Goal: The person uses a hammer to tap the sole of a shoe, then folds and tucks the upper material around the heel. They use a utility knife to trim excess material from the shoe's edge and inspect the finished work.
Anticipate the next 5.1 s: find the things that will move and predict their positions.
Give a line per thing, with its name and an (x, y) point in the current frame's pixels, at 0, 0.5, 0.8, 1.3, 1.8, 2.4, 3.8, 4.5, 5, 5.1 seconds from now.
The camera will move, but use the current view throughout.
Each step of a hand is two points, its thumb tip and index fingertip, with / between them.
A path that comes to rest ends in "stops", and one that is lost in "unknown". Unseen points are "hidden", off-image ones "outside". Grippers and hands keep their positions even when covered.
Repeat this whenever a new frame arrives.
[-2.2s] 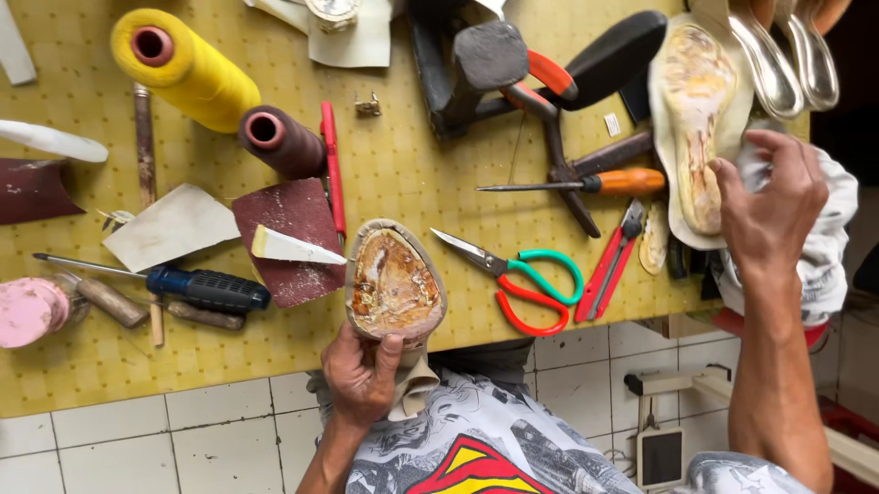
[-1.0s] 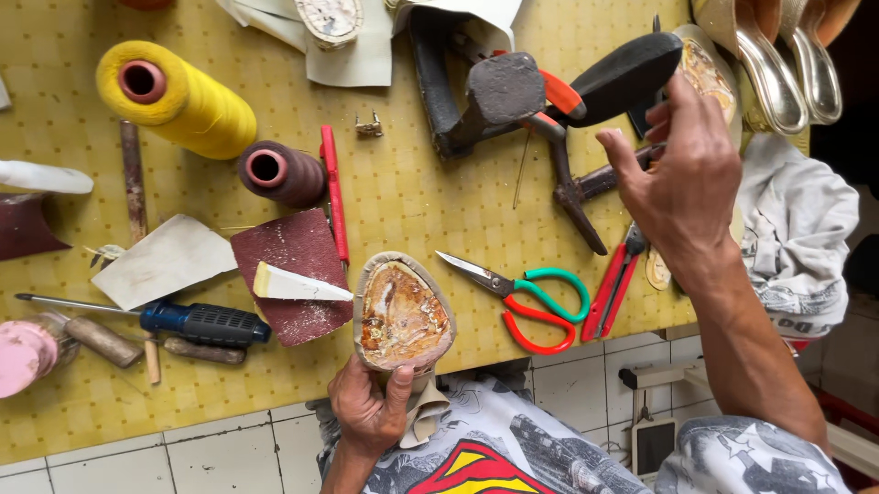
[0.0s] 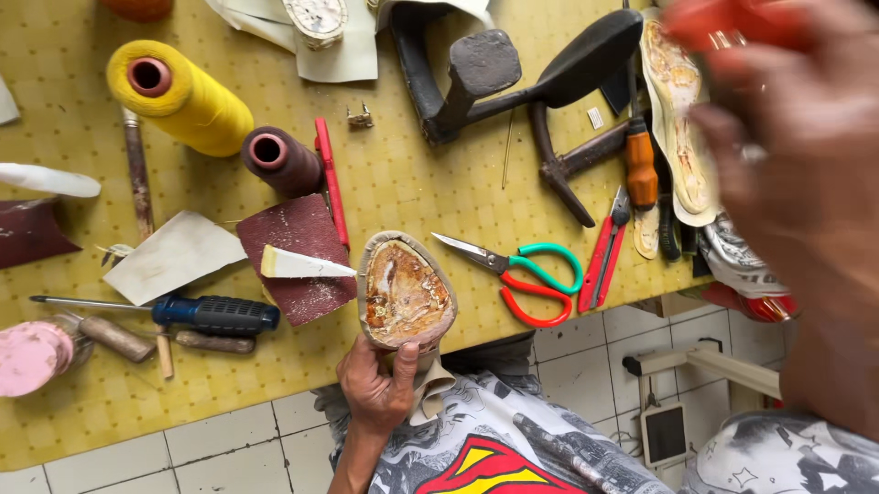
beige shoe with glue-stained sole: (408, 314) (402, 313) (393, 316) (400, 312) (404, 314) (409, 313) (397, 319) (428, 374) (468, 349) (467, 351)
orange-handled cutting pliers: (735, 30) (667, 110) (658, 141) stops
scissors with red and green handles: (512, 272) (512, 272) (512, 272) (512, 273) (660, 187) (647, 215) stops
black iron cobbler's anvil: (505, 80) (505, 80) (505, 80) (505, 80) (505, 80) (518, 79) (523, 125) (467, 188) stops
left hand: (411, 345)/(396, 332) (408, 346)/(392, 329) (399, 350)/(381, 325) (405, 345)/(394, 330) (408, 346)/(394, 330) (412, 346)/(400, 336) (396, 360)/(387, 339) (417, 423)/(412, 374) (459, 383)/(455, 367) (459, 375)/(456, 365)
right hand: (703, 105)/(727, 67) (649, 152)/(670, 121) (510, 292)/(529, 238) (522, 291)/(507, 253) (661, 203)/(682, 149) (583, 65)/(588, 34) (572, 6)/(526, 32) (596, 163)/(571, 149) (585, 157)/(567, 146) (583, 157)/(572, 142)

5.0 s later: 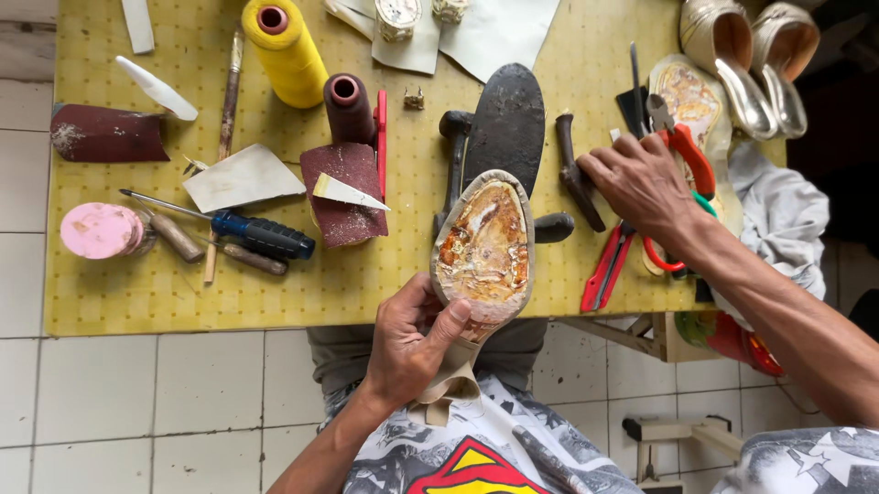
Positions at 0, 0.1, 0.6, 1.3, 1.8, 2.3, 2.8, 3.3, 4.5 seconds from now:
beige shoe with glue-stained sole: (477, 283) (476, 284) (479, 271) (481, 263) (482, 266) (483, 266) (477, 266) (477, 268) (489, 251)
dark cobbler's hammer: (582, 173) (588, 171) (800, 135) (792, 93) (647, 125) (721, 75) (763, 58) (611, 123) (613, 150)
left hand: (465, 308)/(463, 301) (466, 301)/(464, 299) (468, 298)/(462, 298) (470, 292)/(461, 295) (469, 289)/(460, 292) (470, 289)/(460, 290) (464, 289)/(460, 285) (463, 286)/(461, 283) (475, 264)/(456, 277)
right hand: (602, 171)/(587, 160) (600, 170)/(591, 157) (847, 61)/(790, 58) (699, 186)/(686, 195) (616, 172)/(631, 169) (727, 141)/(694, 123) (720, 170)/(682, 123) (631, 181)/(649, 207) (622, 182)/(612, 182)

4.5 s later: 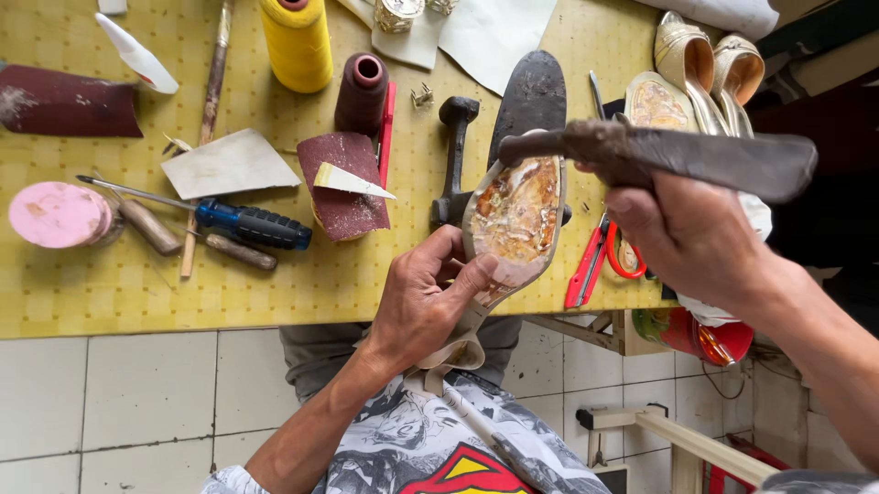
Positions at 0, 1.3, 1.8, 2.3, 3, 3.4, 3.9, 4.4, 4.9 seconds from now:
beige shoe with glue-stained sole: (505, 248) (495, 217) (502, 194) (535, 211) (536, 208) (534, 208) (530, 205) (531, 202) (543, 192)
dark cobbler's hammer: (632, 155) (697, 178) (653, 148) (698, 129) (725, 74) (626, 148) (762, 17) (681, 14) (639, 97)
left hand: (492, 262)/(470, 274) (484, 231)/(475, 240) (496, 214)/(481, 217) (519, 245)/(506, 247) (514, 241)/(502, 250) (512, 240)/(498, 251) (513, 241)/(494, 251) (514, 240)/(496, 251) (528, 234)/(517, 235)
right hand: (641, 186)/(626, 186) (656, 224)/(618, 205) (651, 199)/(620, 176) (696, 168)/(670, 164) (676, 166)/(659, 181) (652, 184)/(639, 170) (727, 88)/(697, 81) (697, 70)/(657, 59) (639, 144)/(621, 134)

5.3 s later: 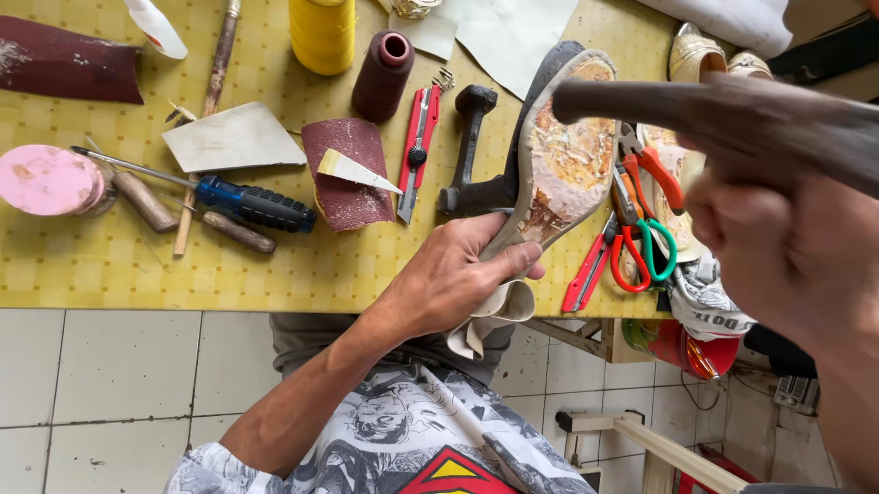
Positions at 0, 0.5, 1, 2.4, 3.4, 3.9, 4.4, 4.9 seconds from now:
beige shoe with glue-stained sole: (558, 191) (560, 184) (552, 180) (532, 164) (522, 162) (527, 166) (519, 191) (511, 204)
dark cobbler's hammer: (742, 126) (649, 123) (667, 220) (743, 230) (796, 186) (745, 98) (852, 23) (709, 25)
left hand: (536, 250)/(536, 255) (537, 240)/(536, 246) (537, 235)/(534, 243) (521, 230)/(519, 226) (513, 236)/(510, 235) (514, 235)/(514, 232) (503, 261)/(507, 252) (494, 273)/(497, 264)
right hand: (718, 183)/(706, 237) (646, 173)/(665, 193) (663, 228)/(644, 182) (709, 249)/(678, 265) (731, 217)/(687, 212) (736, 151)/(691, 149) (827, 72)/(764, 59) (723, 83)/(675, 75)

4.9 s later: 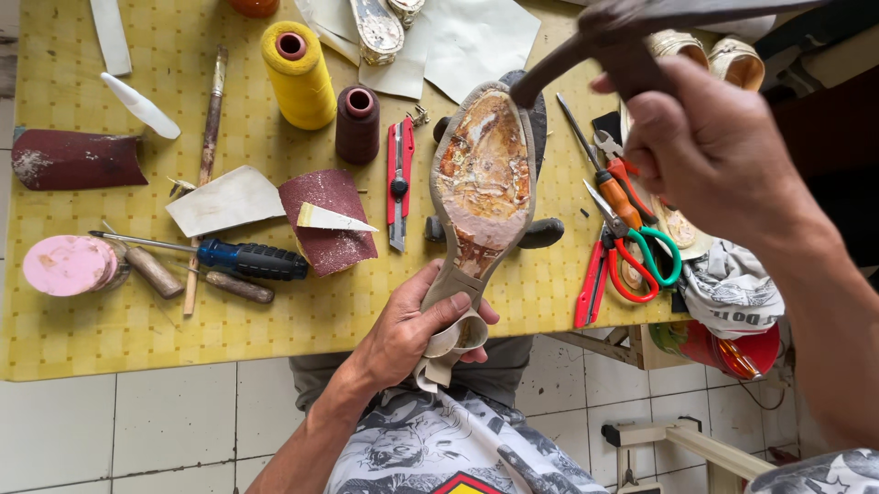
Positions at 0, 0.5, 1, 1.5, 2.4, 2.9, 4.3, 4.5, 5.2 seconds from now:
beige shoe with glue-stained sole: (478, 228) (476, 228) (476, 223) (482, 218) (535, 282) (458, 386) (399, 382) (417, 373) (377, 460)
dark cobbler's hammer: (625, 38) (595, 41) (662, 17) (745, 92) (577, 190) hidden hidden hidden (604, 251)
left hand: (467, 298)/(474, 287) (463, 294)/(471, 283) (454, 290)/(465, 278) (460, 290)/(468, 281) (529, 353)/(516, 338) (443, 442)/(481, 429) (384, 437)/(430, 419) (401, 420)/(448, 404) (408, 490)/(410, 461)
right hand: (648, 91)/(607, 88) (631, 86)/(588, 80) (687, 54)/(637, 48) (709, 158)/(672, 136) (571, 201)/(578, 169) (530, 376)/(529, 362) (474, 484)/(474, 477) (499, 407)/(496, 400) (627, 300)/(601, 280)

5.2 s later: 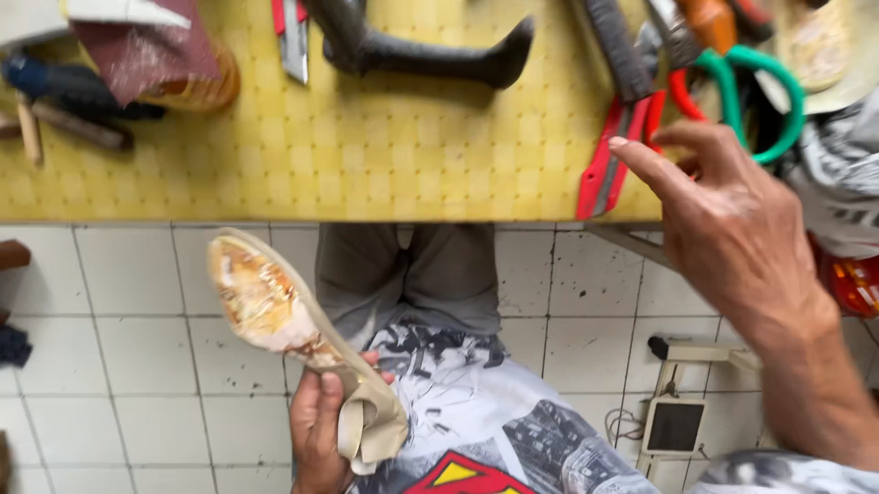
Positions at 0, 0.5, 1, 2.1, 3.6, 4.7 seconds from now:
beige shoe with glue-stained sole: (305, 339) (304, 187) (362, 164) (376, 260) (367, 305) (400, 311)
red utility knife: (610, 154) (617, 155) (640, 113) (542, 125) (542, 125) hidden
left hand: (331, 375)/(352, 345) (312, 252)/(351, 206) (371, 204)/(392, 180) (383, 265)/(398, 227) (320, 334)/(373, 286) (369, 342)/(404, 294)
right hand: (674, 171)/(633, 134) (673, 137)/(600, 118) (648, 107)/(649, 96) (448, 336)/(483, 232) (386, 331)/(388, 311) (412, 324)/(407, 325)

